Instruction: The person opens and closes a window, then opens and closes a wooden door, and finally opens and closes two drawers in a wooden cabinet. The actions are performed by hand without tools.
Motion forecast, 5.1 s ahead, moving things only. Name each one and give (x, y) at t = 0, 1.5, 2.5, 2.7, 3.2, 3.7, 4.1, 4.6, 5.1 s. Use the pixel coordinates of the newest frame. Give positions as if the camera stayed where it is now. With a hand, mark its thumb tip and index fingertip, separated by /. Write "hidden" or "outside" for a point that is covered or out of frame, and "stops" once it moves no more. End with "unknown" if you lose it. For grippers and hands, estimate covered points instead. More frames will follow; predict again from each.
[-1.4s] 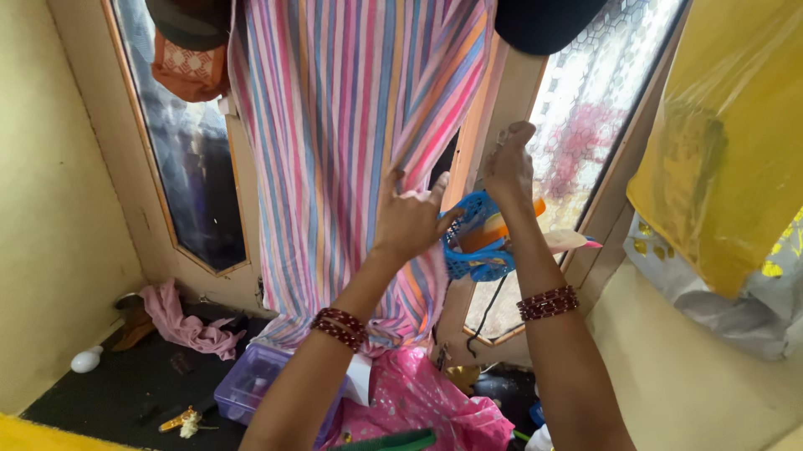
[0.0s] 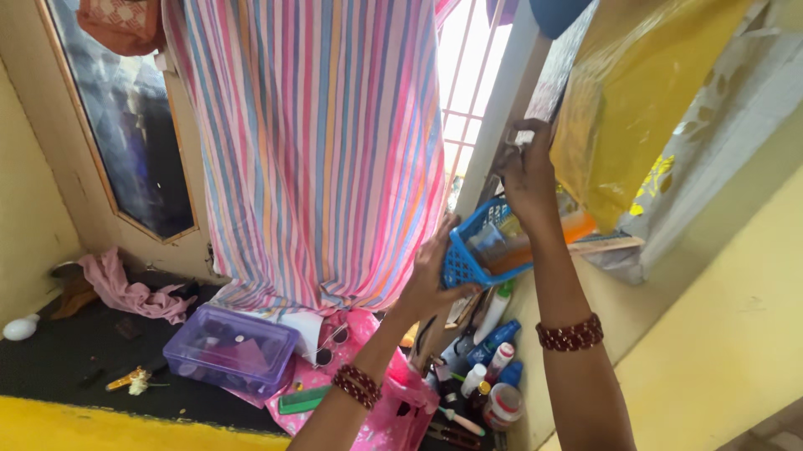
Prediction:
wooden window shutter with glass pane: (533, 138) (618, 182) (640, 213) (647, 205) (642, 214) (627, 209) (614, 170) (641, 132) (630, 139)
striped cloth: (320, 150) (320, 150) (371, 147) (375, 146) (380, 150) (395, 153) (395, 153) (397, 134) (374, 134)
left hand: (482, 293)/(451, 217) (560, 371)/(541, 278) (495, 234)/(457, 203) (509, 246)/(472, 209) (515, 263)/(484, 222) (506, 258)/(481, 218) (514, 229)/(507, 194) (527, 186)/(521, 156) (447, 168)/(422, 131)
right hand: (512, 152)/(516, 127) (612, 190)/(670, 165) (672, 212)/(707, 192) (675, 210)/(706, 187) (663, 212)/(709, 194) (604, 196)/(659, 187) (565, 177)/(607, 167) (547, 163)/(584, 155) (539, 161)/(557, 150)

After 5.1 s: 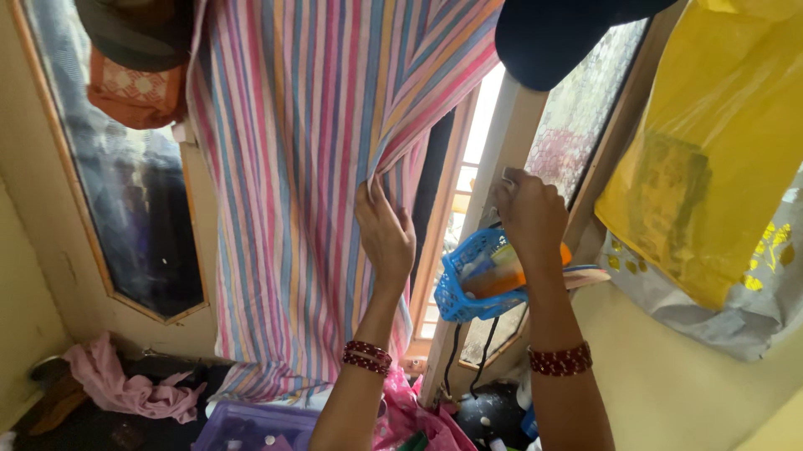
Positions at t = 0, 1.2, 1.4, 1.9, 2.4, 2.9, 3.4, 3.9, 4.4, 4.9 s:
wooden window shutter with glass pane: (567, 150) (565, 172) (556, 183) (554, 169) (551, 192) stops
striped cloth: (314, 188) (328, 208) (325, 217) (339, 287) stops
pink plastic bag: (414, 423) (414, 423) (414, 423) (414, 423) (414, 423) outside outside outside outside outside
left hand: (403, 208)/(371, 176) (461, 255)/(463, 223) (462, 255)/(462, 223) (462, 261)/(453, 225) (462, 324)/(456, 303) (459, 418)/(446, 385) (459, 436)/(454, 429) outside/(453, 443) (541, 323)/(540, 313) (490, 204)/(481, 114)
right hand: (496, 186)/(508, 172) (480, 194)/(488, 179) (479, 191)/(487, 176) (482, 194)/(488, 160) (516, 320)/(508, 324) (445, 375)/(441, 374) (449, 375)/(443, 377) (436, 360)/(432, 367) (554, 387)/(534, 382) (577, 46)/outside

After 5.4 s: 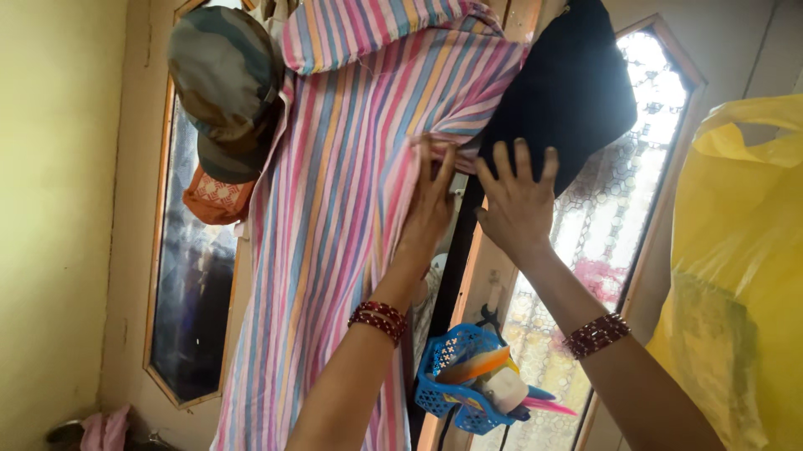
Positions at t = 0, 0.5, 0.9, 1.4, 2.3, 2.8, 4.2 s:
wooden window shutter with glass pane: (583, 257) (556, 253) (547, 245) (541, 225) (625, 285) stops
striped cloth: (339, 232) (323, 216) (319, 214) (379, 301) stops
left hand: (450, 190)/(448, 147) (385, 112)/(389, 125) (394, 129)/(396, 138) (468, 238)/(471, 173) (489, 388)/(469, 348) (504, 407)/(481, 359) (468, 450)/(463, 392)
right hand: (476, 203)/(481, 154) (486, 187)/(493, 146) (471, 195)/(489, 146) (486, 211)/(490, 142) (553, 311)/(549, 309) (557, 356)/(541, 352) (493, 342)/(480, 325)

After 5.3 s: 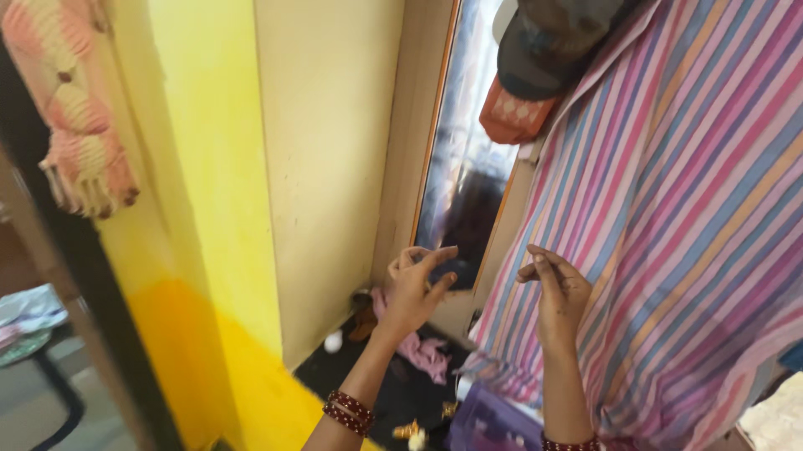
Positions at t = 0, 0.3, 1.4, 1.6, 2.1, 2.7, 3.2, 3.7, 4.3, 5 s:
wooden window shutter with glass pane: (467, 150) (467, 150) (467, 150) (467, 150) (467, 150) (467, 150) (467, 150) (467, 150) (513, 194) (474, 183)
left hand: (455, 279)/(455, 251) (482, 212)/(488, 191) (559, 130)/(592, 83) (560, 143)/(591, 96) (544, 202)/(573, 182) (508, 299)/(537, 278) (521, 301)/(545, 278) (512, 306)/(531, 280) (514, 311)/(523, 274) (481, 316)/(468, 280)
right hand: (540, 256)/(532, 247) (595, 146)/(589, 135) outside outside (569, 228)/(569, 221) (508, 349)/(505, 352) (519, 338)/(516, 342) (510, 333)/(507, 338) (502, 348)/(493, 359) (482, 332)/(486, 322)

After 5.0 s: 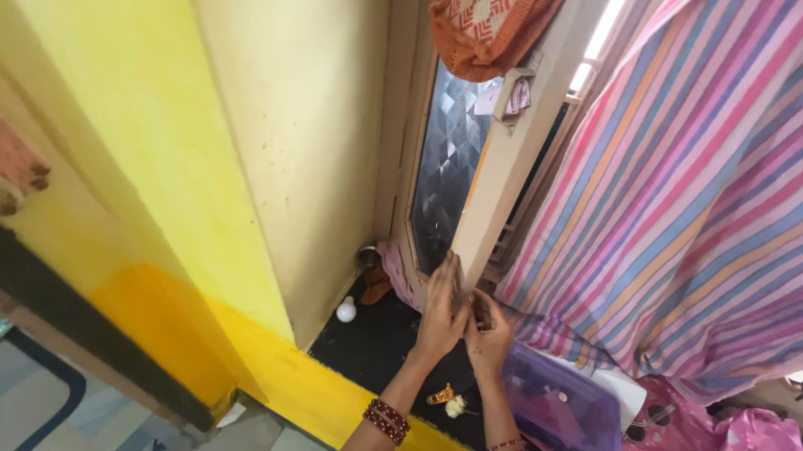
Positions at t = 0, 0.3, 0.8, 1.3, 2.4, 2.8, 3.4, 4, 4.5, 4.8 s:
wooden window shutter with glass pane: (462, 125) (418, 121) (340, 116) (318, 116) (357, 116) (410, 131) (499, 88) (509, 63) (505, 80) (505, 80)
left hand: (467, 296)/(452, 256) (408, 290)/(394, 255) (329, 289)/(316, 259) (298, 303)/(284, 276) (339, 302)/(328, 264) (396, 321)/(392, 279) (500, 297)/(493, 255) (529, 256)/(511, 220) (534, 257)/(522, 221) (521, 283)/(508, 239)
right hand: (469, 304)/(474, 291) (411, 312)/(419, 291) (339, 313)/(341, 286) (306, 340)/(314, 308) (341, 328)/(353, 302) (386, 323)/(412, 301) (476, 287)/(505, 264) (498, 251)/(524, 227) (502, 251)/(527, 225) (496, 271)/(515, 243)

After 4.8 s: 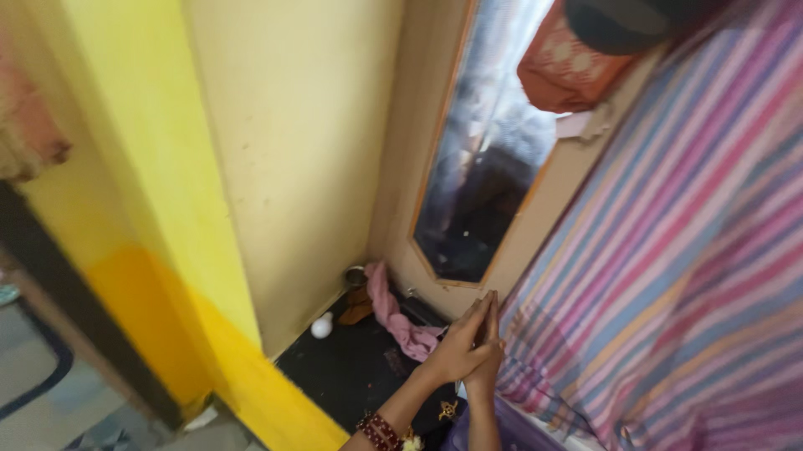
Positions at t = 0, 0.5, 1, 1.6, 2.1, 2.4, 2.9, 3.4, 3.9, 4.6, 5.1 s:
left hand: (493, 345)/(485, 292) (349, 408)/(322, 338) outside outside outside outside outside outside outside outside outside
right hand: (469, 326)/(494, 297) (324, 374)/(341, 333) outside outside outside outside outside outside/(8, 232) outside/(0, 243) outside outside

